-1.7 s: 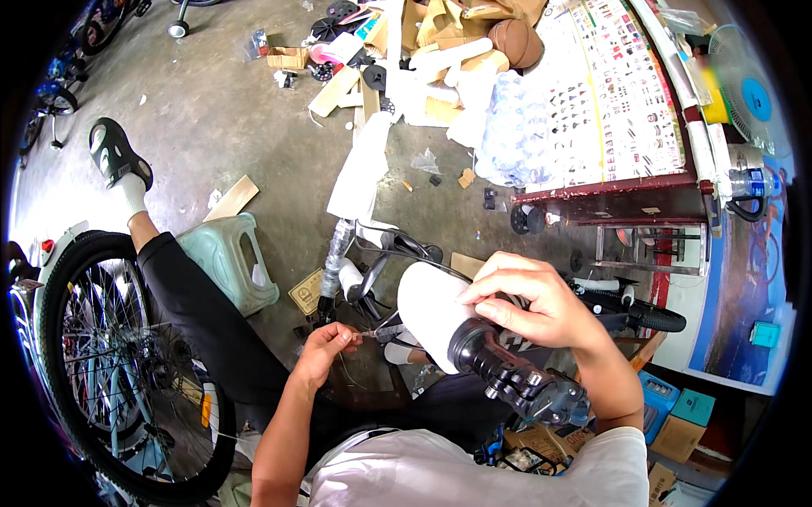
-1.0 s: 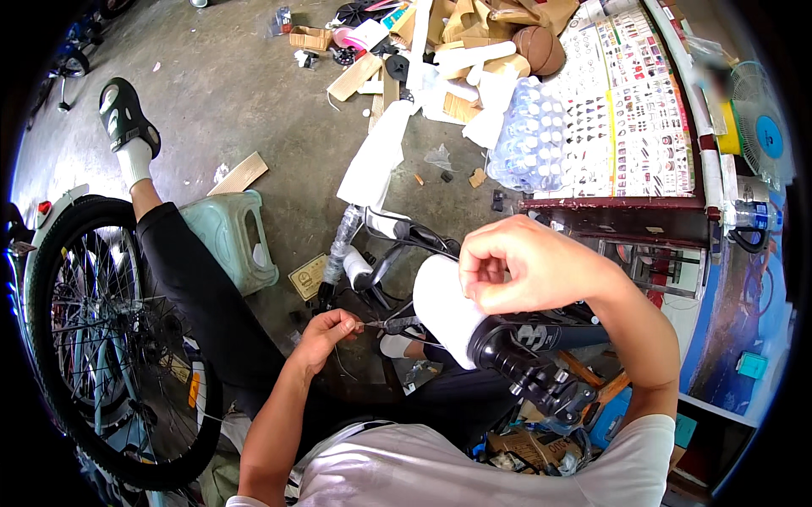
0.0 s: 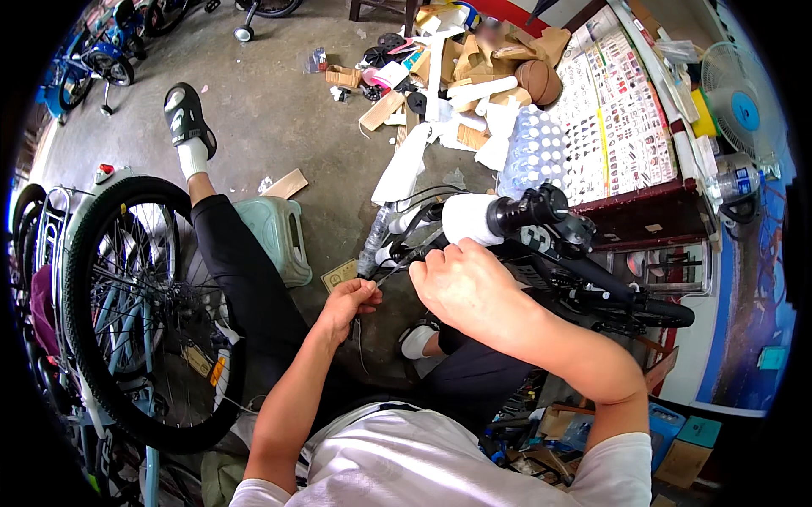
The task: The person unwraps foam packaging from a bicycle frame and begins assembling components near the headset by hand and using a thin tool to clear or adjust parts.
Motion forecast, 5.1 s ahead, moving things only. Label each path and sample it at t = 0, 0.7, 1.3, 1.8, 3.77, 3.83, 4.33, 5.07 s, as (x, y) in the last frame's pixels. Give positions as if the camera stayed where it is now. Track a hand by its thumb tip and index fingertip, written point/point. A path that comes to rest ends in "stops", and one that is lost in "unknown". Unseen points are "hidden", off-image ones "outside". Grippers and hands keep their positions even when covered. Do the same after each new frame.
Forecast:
strip of clear tape: (391, 273) (471, 275) (353, 263) hidden (521, 178) (524, 177) (507, 173) (452, 150)
left hand: (372, 283)/(377, 293) (354, 281)/(357, 288) (326, 275)/(331, 278) (395, 271)/(393, 253) (522, 157)/(512, 162) (522, 152)/(512, 159) (509, 120)/(502, 134) (429, 92)/(432, 115)
right hand: (435, 284)/(442, 283) (452, 316)/(460, 314) (509, 318)/(520, 319) (569, 284)/(562, 298) (534, 179)/(525, 189) (535, 183)/(528, 193) (538, 194)/(536, 197) (549, 181)/(546, 185)

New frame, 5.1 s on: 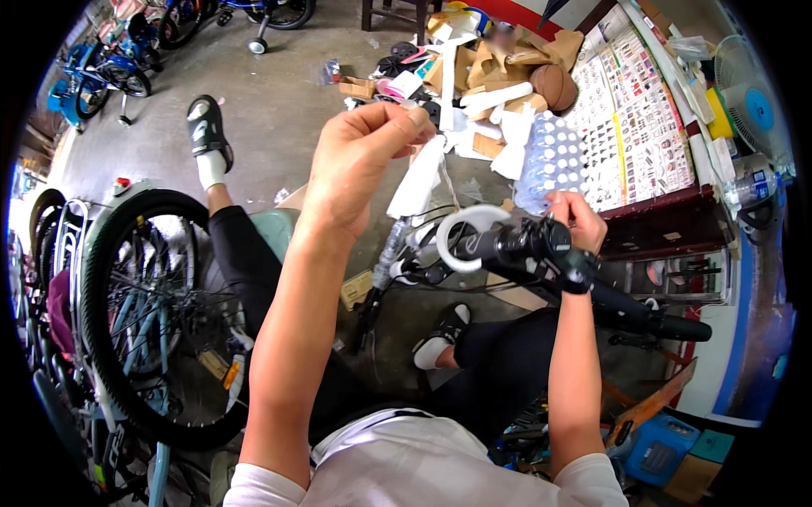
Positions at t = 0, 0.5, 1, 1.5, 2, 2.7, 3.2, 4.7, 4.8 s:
white foam wrap: (464, 236) (317, 215) (357, 367) (258, 299) (280, 312) (269, 291) (330, 245) (360, 257) (362, 268)
strip of clear tape: (445, 171) (325, 136) (285, 257) (253, 143) (258, 169) (327, 156) (318, 151) hidden hidden
left hand: (419, 113)/(424, 136) (296, 106)/(320, 130) (169, 142)/(221, 176) (206, 83)/(241, 97) (200, 56)/(244, 76) (302, 54)/(328, 82) (293, 89)/(316, 110) (309, 264)/(319, 244) (322, 270)/(331, 250)
right hand: (556, 194)/(553, 198) (559, 314)/(563, 298) (403, 311)/(414, 210) (339, 282)/(366, 167) (400, 280)/(417, 169) (346, 240)/(307, 159) (340, 228)/(322, 189) (358, 307)/(356, 236) (359, 323)/(349, 251)

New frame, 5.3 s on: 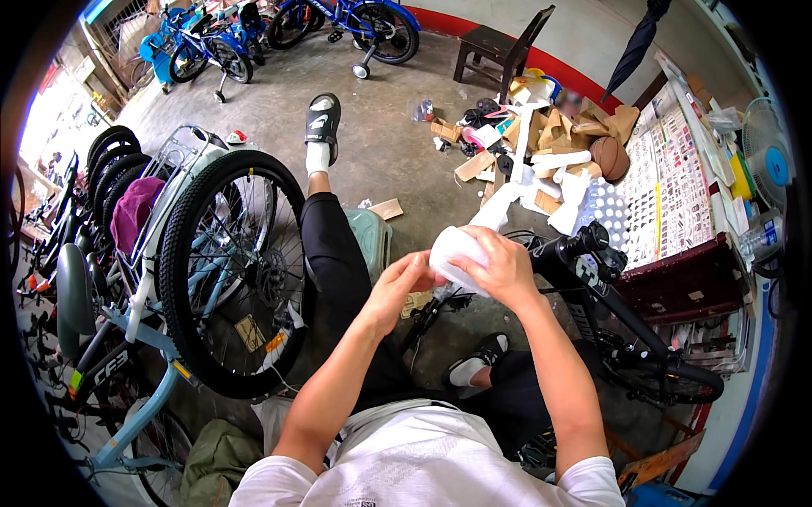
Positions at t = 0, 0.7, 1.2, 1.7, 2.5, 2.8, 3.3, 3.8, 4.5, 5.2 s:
white foam wrap: (458, 256) (472, 241) (476, 236) (449, 255) (454, 243) (450, 237) (450, 256) (449, 264) stops
strip of clear tape: hidden (440, 275) (447, 267) (436, 272) (447, 278) (451, 280) (425, 287) (433, 292) (431, 287) (429, 283)
left hand: (426, 260)/(441, 261) (431, 290)/(431, 297) (425, 296)/(426, 302) (423, 276)/(425, 288) (453, 234)/(459, 246) (437, 304)/(441, 312) (411, 308)/(411, 311) (425, 308)/(425, 312) (436, 311)/(434, 316) (414, 298)/(415, 302)
right hand: (452, 262)/(463, 231) (469, 252)/(481, 220) (486, 247)/(483, 220) (465, 258)/(456, 234) (467, 247)/(466, 215) (464, 248)/(469, 214) (453, 265)/(459, 237) (451, 274)/(453, 246) (453, 286)/(450, 254) (456, 276)/(453, 254)

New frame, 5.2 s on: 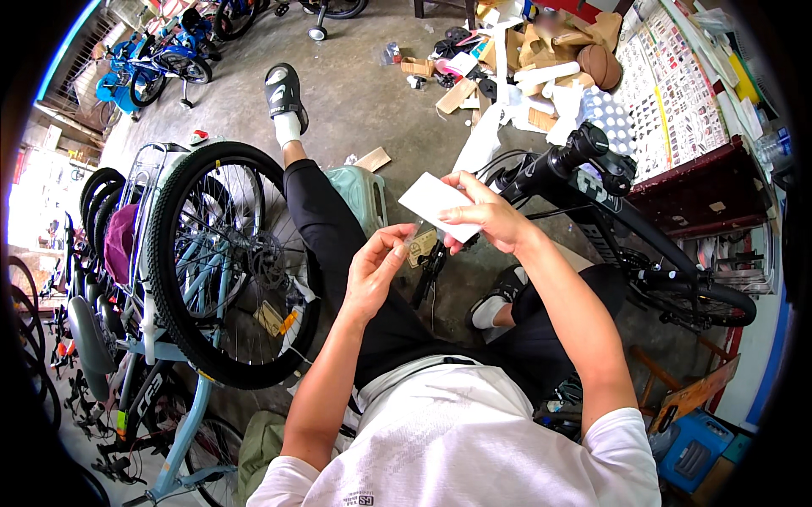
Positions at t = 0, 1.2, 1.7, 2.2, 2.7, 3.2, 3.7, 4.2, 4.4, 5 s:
white foam wrap: (439, 207) (442, 207) (444, 211) (432, 211) (427, 215) (428, 224) (420, 234) (387, 233) (380, 230) (368, 243)
strip of clear tape: (416, 228) hidden hidden hidden (407, 229) (418, 232) (428, 235) (439, 237) (436, 243) (427, 258)
left hand: (403, 247)/(406, 251) (421, 211)/(424, 212) (420, 212)/(425, 219) (401, 220)/(404, 234) (399, 230)/(404, 240) (407, 227)/(411, 235) (399, 233)/(416, 198) (362, 251)/(373, 207) (366, 260)/(361, 213) (355, 273)/(362, 245)
right hand: (441, 215)/(437, 191) (445, 202)/(441, 192) (453, 196)/(438, 201) (435, 207)/(435, 192) (435, 200)/(424, 200) (438, 207)/(424, 212) (431, 212)/(408, 228) (450, 221)/(439, 221) (429, 262)/(420, 247) (440, 276)/(445, 274)

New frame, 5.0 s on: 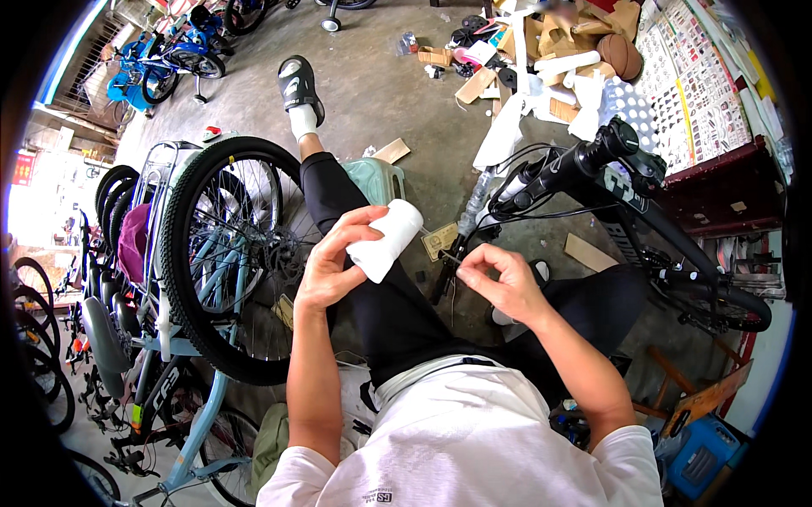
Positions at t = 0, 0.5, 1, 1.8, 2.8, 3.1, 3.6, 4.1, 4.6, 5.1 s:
white foam wrap: (386, 240) (401, 299) (384, 255) (377, 233) (382, 227) (417, 284) (439, 292) (403, 290) (398, 299) (425, 301)
strip of clear tape: (447, 255) hidden hidden (416, 239) (436, 212) (446, 222) (468, 235) (432, 251) (411, 278) (425, 267)
left hand: (373, 271)/(379, 242) (367, 312)/(397, 270) (352, 270)/(374, 223) (341, 252)/(371, 219) (353, 241)/(397, 238) (373, 265)/(409, 252) (401, 278)/(414, 253) (373, 287)/(372, 255) (374, 304)/(365, 265) (392, 302)/(391, 264)
right hand: (461, 274)/(465, 272) (469, 201)/(468, 196) (459, 246)/(434, 233) (425, 245)/(420, 252) (463, 216)/(470, 215) (485, 200)/(491, 195) (509, 202)/(514, 196) (480, 252)/(483, 227) (423, 279)/(423, 268) (436, 255)/(441, 249)

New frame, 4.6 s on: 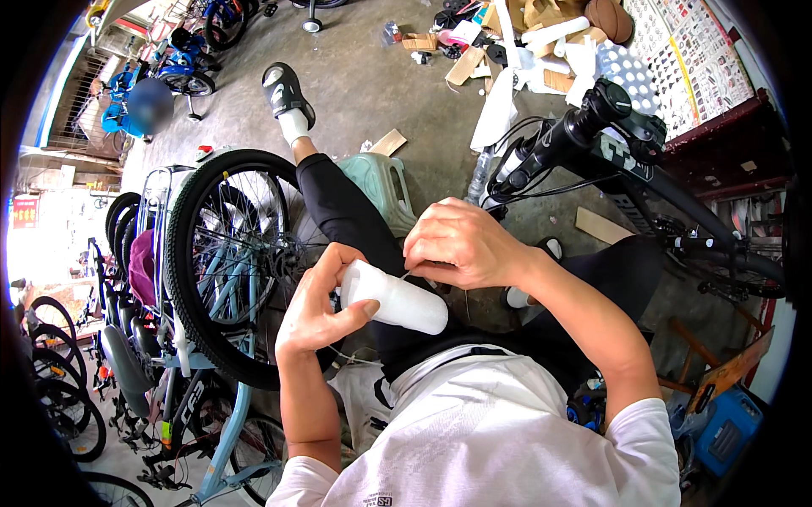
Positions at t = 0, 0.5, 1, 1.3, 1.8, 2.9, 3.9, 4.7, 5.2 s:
white foam wrap: (395, 298) (421, 298) (427, 320) (420, 323) (410, 322) (416, 209) (461, 282) (433, 226) (452, 231)
strip of clear tape: (406, 275) (420, 262) (448, 280) (450, 280) (438, 270) (427, 263) (455, 251) (450, 255) hidden
left hand: (370, 305)/(359, 267) (383, 303)/(384, 263) (387, 325)/(395, 278) (385, 321)/(397, 280) (359, 300)/(405, 276) (387, 232)/(391, 221) (431, 290)/(428, 257) (403, 234)/(410, 234) (425, 258)/(426, 235)
right hand: (419, 274)/(417, 263) (431, 248)/(434, 242) (461, 256)/(450, 259) (473, 284)/(451, 254) (465, 261)/(457, 250) (442, 268)/(432, 289) (477, 229)/(455, 237) (457, 253)/(450, 273) (466, 242)/(451, 252)

